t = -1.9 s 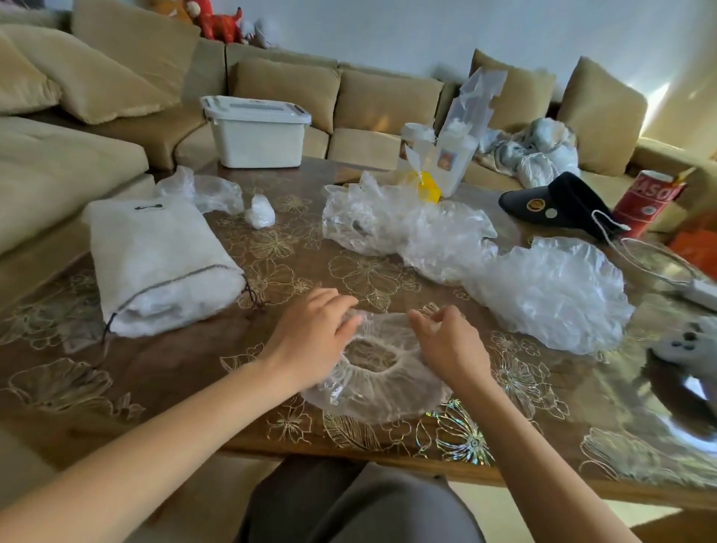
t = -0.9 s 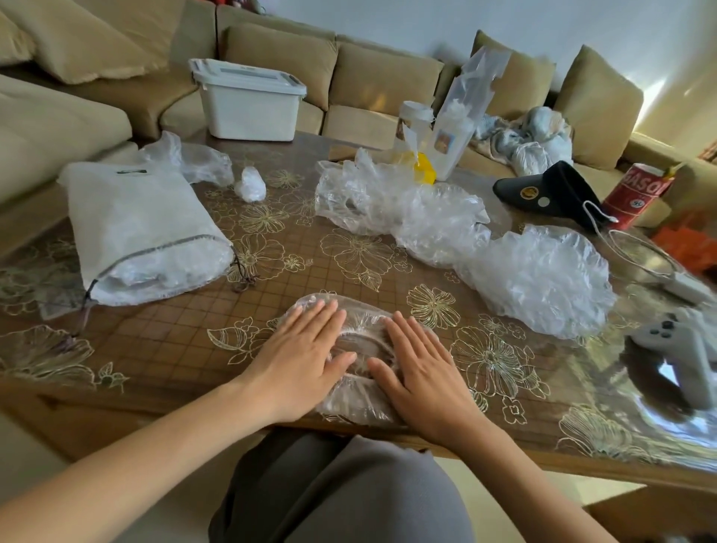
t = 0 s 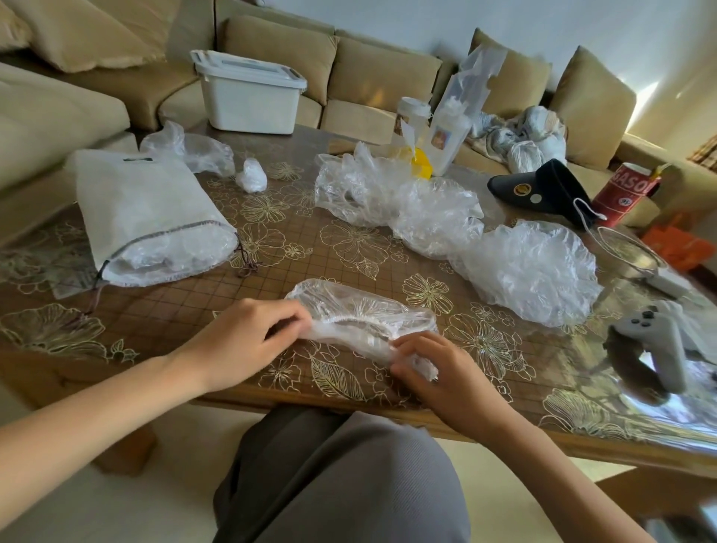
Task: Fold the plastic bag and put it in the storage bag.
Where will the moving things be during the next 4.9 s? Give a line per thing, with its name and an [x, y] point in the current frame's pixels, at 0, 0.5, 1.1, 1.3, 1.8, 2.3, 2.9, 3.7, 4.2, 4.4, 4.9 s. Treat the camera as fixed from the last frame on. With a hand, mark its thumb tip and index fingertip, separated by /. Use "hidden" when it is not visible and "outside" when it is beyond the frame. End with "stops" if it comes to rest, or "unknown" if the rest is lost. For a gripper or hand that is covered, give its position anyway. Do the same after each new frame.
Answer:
clear elastic plastic bag: [361, 321] [360, 311] [357, 306] [351, 304] [362, 303] [359, 306] [365, 276] [353, 270] [347, 267] [343, 266] [337, 241]
left hand: [313, 328]/[314, 333] [323, 270]/[305, 278] [322, 256]/[304, 274] [312, 241]/[292, 257] [364, 303]/[353, 264] [342, 287]/[326, 258] [340, 255]/[356, 230] [354, 229]/[353, 216] [352, 235]/[351, 224] [346, 224]/[352, 225] [347, 227]/[354, 236]
right hand: [387, 371]/[387, 364] [414, 296]/[420, 322] [414, 291]/[426, 306] [411, 292]/[426, 302] [357, 313]/[370, 278] [370, 320]/[393, 285] [369, 256]/[366, 228] [361, 229]/[349, 236] [367, 238]/[355, 228] [372, 247]/[356, 232] [373, 247]/[363, 195]

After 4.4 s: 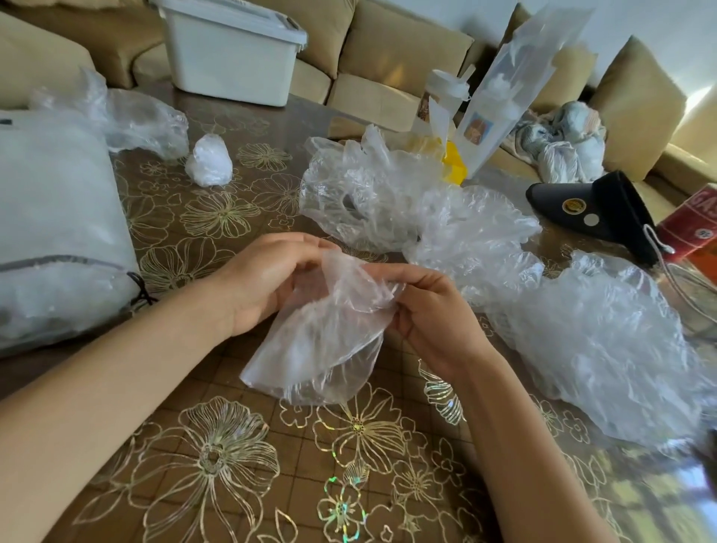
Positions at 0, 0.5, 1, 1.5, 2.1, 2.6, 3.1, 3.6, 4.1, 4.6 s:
clear elastic plastic bag: [327, 327] [321, 284] [330, 260] [366, 264] [368, 275] [352, 296] [296, 353] outside outside [29, 387]
white drawstring storage bag: [54, 230] [54, 230] [54, 230] [54, 230] [54, 230] [54, 230] [54, 230] [54, 230] [44, 207] [46, 206]
left hand: [338, 257]/[348, 259] [339, 268]/[350, 275] [331, 238]/[332, 241] [374, 313]/[380, 262] [350, 279]/[370, 271] [365, 263]/[375, 298] [281, 362]/[305, 333] outside outside outside/[5, 205]
right hand: [377, 296]/[352, 279] [379, 303]/[370, 217] [320, 295]/[311, 299] [356, 284]/[374, 322] [368, 286]/[358, 269] [371, 311]/[383, 318] [349, 312]/[336, 294] outside [9, 396]/outside [43, 410]/[49, 356]

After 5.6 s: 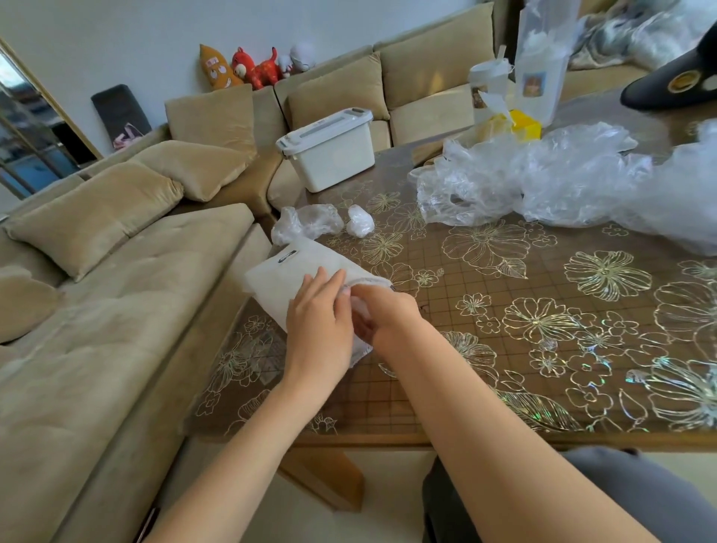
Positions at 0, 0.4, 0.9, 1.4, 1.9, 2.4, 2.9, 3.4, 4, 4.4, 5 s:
clear elastic plastic bag: hidden hidden hidden hidden hidden [585, 161] [525, 273] [540, 229] [514, 301] [513, 301] [504, 285]
left hand: [339, 285]/[338, 262] [364, 318]/[350, 271] [360, 317]/[347, 270] [354, 316]/[337, 275] [480, 238]/[469, 220] [475, 213]/[468, 205] [483, 210]/[493, 229] [447, 210]/[460, 217] [493, 240]/[506, 223] [508, 271]/[485, 241] [513, 301]/[492, 244]
right hand: [344, 296]/[351, 294] [377, 289]/[367, 296] [365, 315]/[364, 289] [405, 271]/[388, 267] [601, 219]/[590, 174] [564, 136]/[565, 138] [530, 212]/[535, 235] [577, 179]/[576, 187] [539, 248]/[518, 236] [545, 286]/[546, 247] [492, 307]/[506, 238]

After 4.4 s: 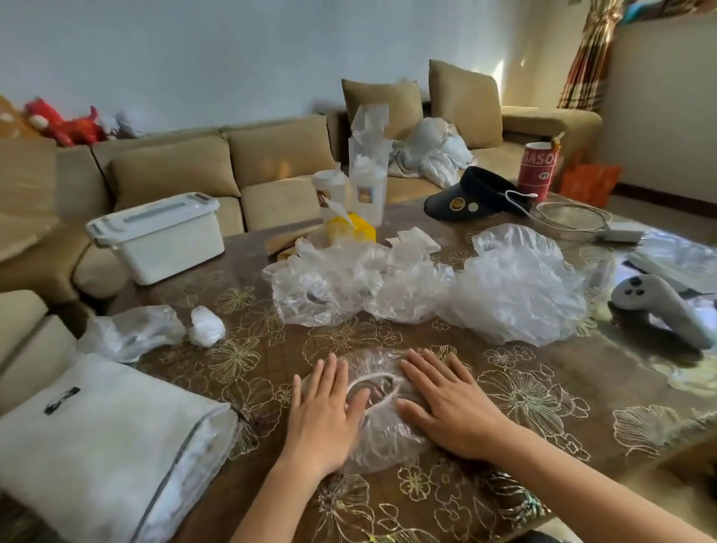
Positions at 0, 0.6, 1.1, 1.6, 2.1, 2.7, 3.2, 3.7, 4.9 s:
clear elastic plastic bag: [375, 412] [366, 399] [368, 410] [370, 385] [372, 379] [376, 377] [405, 435] [393, 433] [380, 428]
left hand: [367, 382]/[343, 346] [375, 412]/[350, 353] [394, 475]/[372, 436] [335, 417]/[349, 404] [329, 383]/[328, 404] [320, 369]/[316, 382] [355, 390]/[359, 383] [336, 393]/[329, 379] [354, 386]/[357, 377]
right hand: [400, 400]/[394, 349] [358, 429]/[362, 350] [392, 461]/[381, 418] [404, 439]/[390, 387] [400, 366]/[429, 388] [421, 357]/[429, 344] [368, 373]/[349, 346] [458, 472]/[460, 480] [379, 376]/[369, 380]

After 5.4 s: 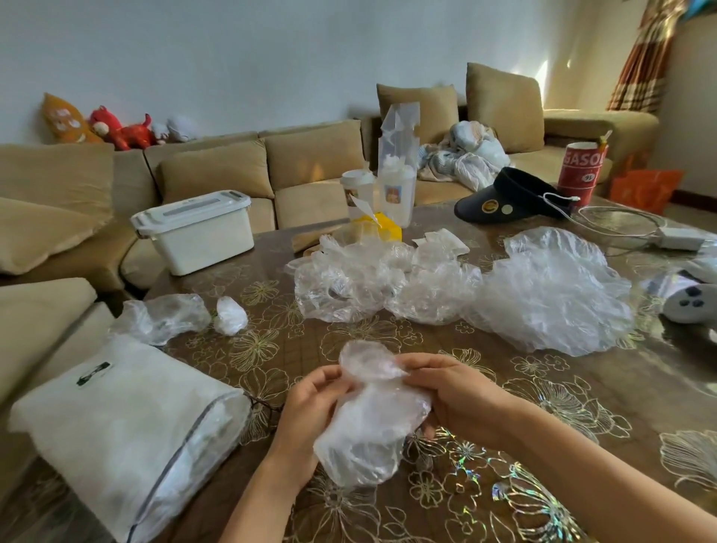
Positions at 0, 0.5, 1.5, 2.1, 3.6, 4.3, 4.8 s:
clear elastic plastic bag: [372, 416] [361, 434] [374, 394] [370, 387] [234, 496] [265, 441] [218, 456]
white drawstring storage bag: [132, 431] [132, 431] [132, 431] [132, 431] [132, 431] [130, 427] [159, 450]
left hand: [357, 379]/[360, 376] [378, 419]/[384, 402] [388, 413]/[382, 374] [357, 402]/[366, 372] [187, 497]/[202, 538] [153, 433]/[157, 394] [160, 416]/[180, 376]
right hand: [401, 382]/[377, 378] [403, 386]/[365, 379] [373, 399]/[392, 425] [365, 406]/[374, 374] [228, 493]/[203, 505] [260, 439]/[259, 427] [207, 455]/[229, 443]

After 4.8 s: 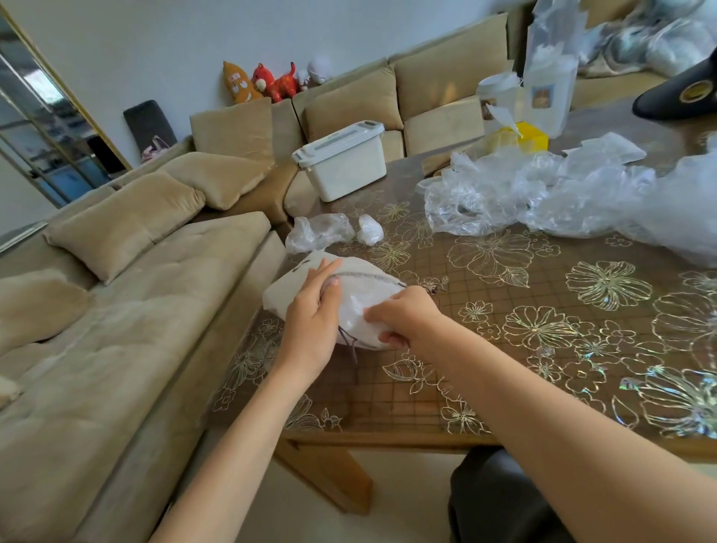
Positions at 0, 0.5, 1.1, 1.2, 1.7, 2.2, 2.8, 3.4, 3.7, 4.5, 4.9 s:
clear elastic plastic bag: hidden hidden hidden hidden hidden [530, 248] [537, 284] [537, 273] [542, 278] [536, 349] [543, 341]
left hand: [332, 278]/[342, 256] [366, 311]/[369, 275] [383, 302]/[361, 269] [420, 294]/[409, 268] [525, 275]/[531, 254] [473, 241]/[516, 254] [500, 261]/[531, 261] [514, 258]/[523, 255] [493, 267]/[476, 271] [561, 347]/[496, 278] [539, 319]/[530, 314]
right hand: [360, 315]/[374, 312] [369, 320]/[365, 316] [468, 289]/[456, 284] [504, 280]/[493, 264] outside [514, 288]/[507, 274] [592, 248]/[583, 259] [602, 258]/[603, 257] [615, 278]/[595, 264] [587, 332]/[588, 308] [588, 310]/[582, 287]

